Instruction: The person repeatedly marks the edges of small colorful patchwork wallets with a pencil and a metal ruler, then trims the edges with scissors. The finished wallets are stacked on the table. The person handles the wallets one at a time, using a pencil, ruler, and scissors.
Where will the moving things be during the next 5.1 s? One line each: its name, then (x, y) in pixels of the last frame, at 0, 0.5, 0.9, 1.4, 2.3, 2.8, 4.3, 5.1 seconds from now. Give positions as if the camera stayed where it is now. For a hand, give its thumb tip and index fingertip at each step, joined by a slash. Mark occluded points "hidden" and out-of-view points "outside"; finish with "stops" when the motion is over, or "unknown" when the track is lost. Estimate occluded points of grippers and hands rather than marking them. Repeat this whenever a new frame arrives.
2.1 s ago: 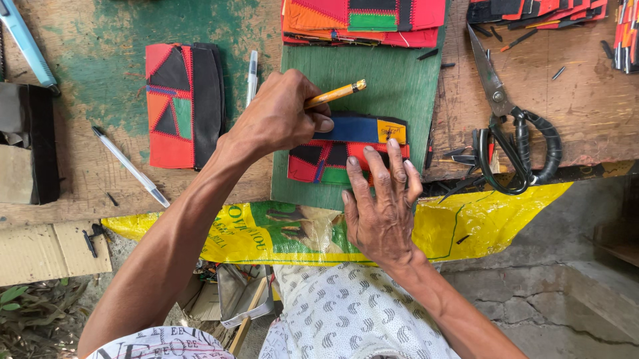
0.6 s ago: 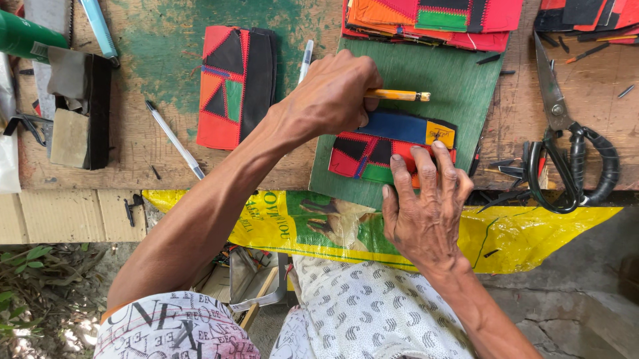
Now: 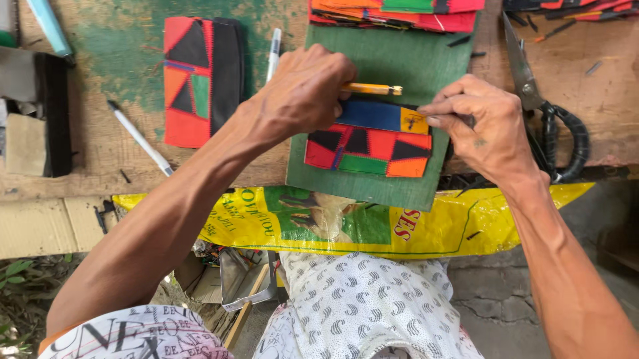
yellow pencil: (357, 88) (353, 87) (354, 88) (357, 87) (361, 87) (361, 83) (474, 104) (473, 103)
blue ruler with yellow tip: (375, 116) (375, 117) (376, 118) (378, 116) (379, 116) (381, 114) (351, 114) (348, 111)
left hand: (332, 103)/(334, 96) (335, 99)/(338, 93) (333, 102)/(337, 95) (332, 101)/(338, 93) (338, 100)/(340, 91) (340, 96)/(337, 86) (446, 113)/(469, 96) (440, 119)/(471, 99)

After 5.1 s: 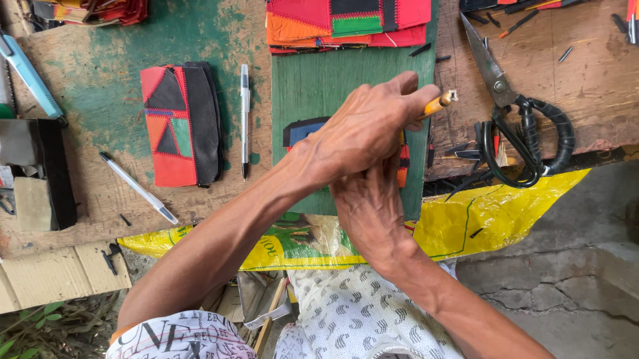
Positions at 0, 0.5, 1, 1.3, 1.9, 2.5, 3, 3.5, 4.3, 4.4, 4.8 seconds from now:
yellow pencil: (431, 108) (390, 109) (275, 123) (327, 84) (408, 94) (270, 138) (275, 141) (277, 144) (287, 135) (290, 125) (308, 108)
blue ruler with yellow tip: (319, 129) (345, 137) (341, 139) (349, 136) (344, 135) (340, 139) (343, 137) (346, 136) (345, 132) (345, 136) (354, 132)
left hand: (403, 128)/(428, 105) (373, 130)/(390, 99) (284, 136)/(280, 124) (342, 111)/(338, 95) (397, 116)/(396, 104) (281, 144)/(281, 131) (282, 148)/(282, 135) (283, 149)/(279, 140) (292, 145)/(292, 132) (290, 148)/(293, 131) (317, 144)/(322, 122)
right hand: (344, 187)/(333, 153) (347, 190)/(323, 154) (349, 185)/(307, 143) (350, 189)/(317, 147) (345, 189)/(320, 152) (346, 183)/(305, 145) (348, 182)/(308, 142) (348, 183)/(309, 142) (345, 182)/(321, 142) (346, 181)/(321, 140) (344, 182)/(330, 146)

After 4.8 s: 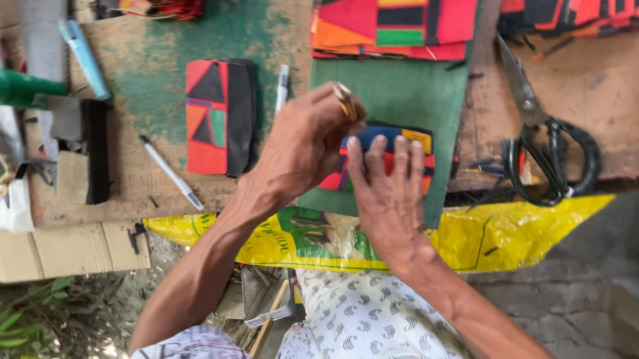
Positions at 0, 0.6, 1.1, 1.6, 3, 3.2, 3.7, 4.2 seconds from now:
yellow pencil: (347, 108) (455, 118) (449, 117) (270, 128) (399, 127) (400, 128) (467, 133) (298, 134)
blue ruler with yellow tip: (383, 138) (377, 135) (398, 133) (430, 129) (456, 122) (456, 121) (446, 135) (449, 192)
left hand: (351, 144)/(359, 123) (420, 141)/(432, 124) (423, 134)/(430, 125) (309, 129)/(307, 126) (406, 128)/(406, 122) (409, 130)/(409, 122) (421, 139)/(425, 127) (339, 154)/(349, 132)
right hand: (367, 185)/(358, 149) (358, 190)/(358, 158) (390, 180)/(379, 148) (434, 149)/(436, 129) (436, 149)/(443, 124) (435, 147)/(442, 122) (460, 153)/(464, 127) (544, 183)/(561, 152)

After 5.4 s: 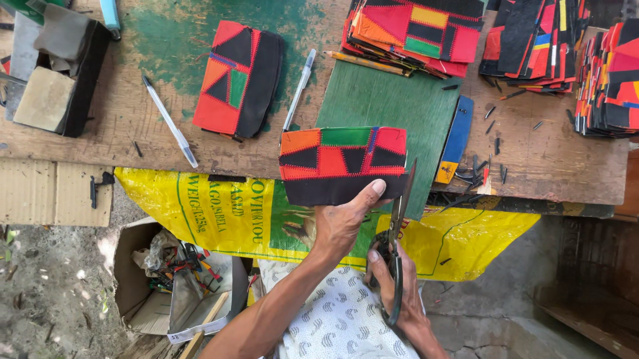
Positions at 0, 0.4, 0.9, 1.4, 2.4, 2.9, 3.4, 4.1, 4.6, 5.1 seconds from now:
blue ruler with yellow tip: (455, 140) (455, 140) (455, 140) (455, 140) (502, 132) (413, 83) (386, 115) stops
large black-handled scissors: (393, 234) (474, 215) (501, 170) (497, 143) (495, 139) stops
patchwork wallet with green rectangle: (343, 166) (403, 67) outside outside hidden hidden hidden hidden hidden hidden
patchwork wallet with two black triangles: (238, 80) (238, 80) (238, 80) (232, 98) (369, 149) stops
left hand: (379, 184)/(374, 171) (370, 135)/(364, 114) outside (228, 87)/(231, 29) (300, 114)/(297, 93) (358, 98)/(365, 89) (348, 118)/(359, 106) (349, 120)/(358, 110) stops
right hand: (374, 253)/(374, 258) (445, 243)/(461, 248) (504, 209)/(531, 197) (471, 171)/(482, 160) (491, 154)/(499, 147) (457, 158)/(458, 149) (467, 170)/(469, 164) (394, 183)/(391, 162) stops

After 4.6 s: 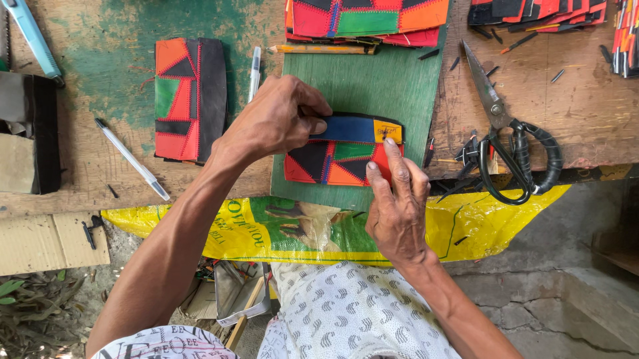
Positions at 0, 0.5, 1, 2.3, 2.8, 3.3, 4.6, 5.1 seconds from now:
yellow pencil: (323, 49) (323, 49) (323, 49) (323, 49) (323, 49) (323, 49) (309, 66) (291, 92)
left hand: (316, 126)/(326, 110) (315, 127)/(325, 112) (298, 118)/(309, 103) (302, 123)/(309, 113) (300, 124)/(305, 114) (301, 125)/(307, 116) (272, 74)/(280, 57) (346, 105)/(339, 95)
right hand: (381, 187)/(371, 166) (380, 187)/(370, 165) (384, 189)/(373, 164) (381, 187)/(373, 164) (381, 187)/(372, 159) (371, 175)/(351, 137) (353, 176)/(322, 131) (346, 175)/(323, 132)

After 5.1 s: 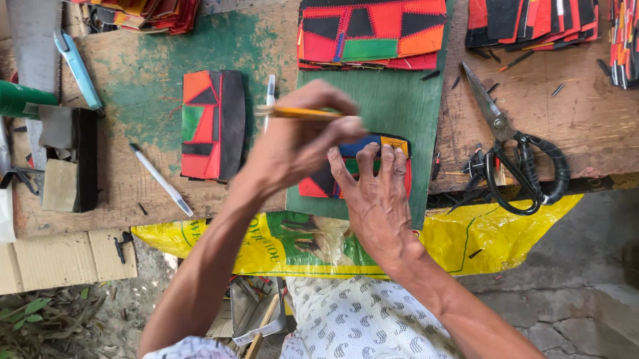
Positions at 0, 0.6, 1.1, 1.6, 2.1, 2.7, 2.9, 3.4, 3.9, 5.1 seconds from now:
yellow pencil: (305, 115) (433, 123) (445, 121) (436, 117) (406, 120) (381, 107) (404, 101) (289, 134) (297, 143) (313, 141)
blue ruler with yellow tip: (361, 147) (340, 144) (339, 144) (333, 144) (358, 149) (355, 150) (361, 150) stops
left hand: (354, 124)/(347, 115) (421, 150)/(421, 137) (418, 140)/(429, 132) (417, 138)/(417, 131) (389, 138)/(396, 127) (381, 132)/(384, 124) (393, 135)/(400, 125) (307, 137)/(308, 131) (302, 150)/(299, 143) (315, 149)/(314, 140)
right hand: (360, 189)/(336, 149) (356, 196)/(352, 170) (355, 197)/(347, 167) (355, 197)/(347, 164) (356, 191)/(346, 158) (357, 194)/(342, 164) (359, 193)/(344, 163) (363, 187)/(332, 147) stops

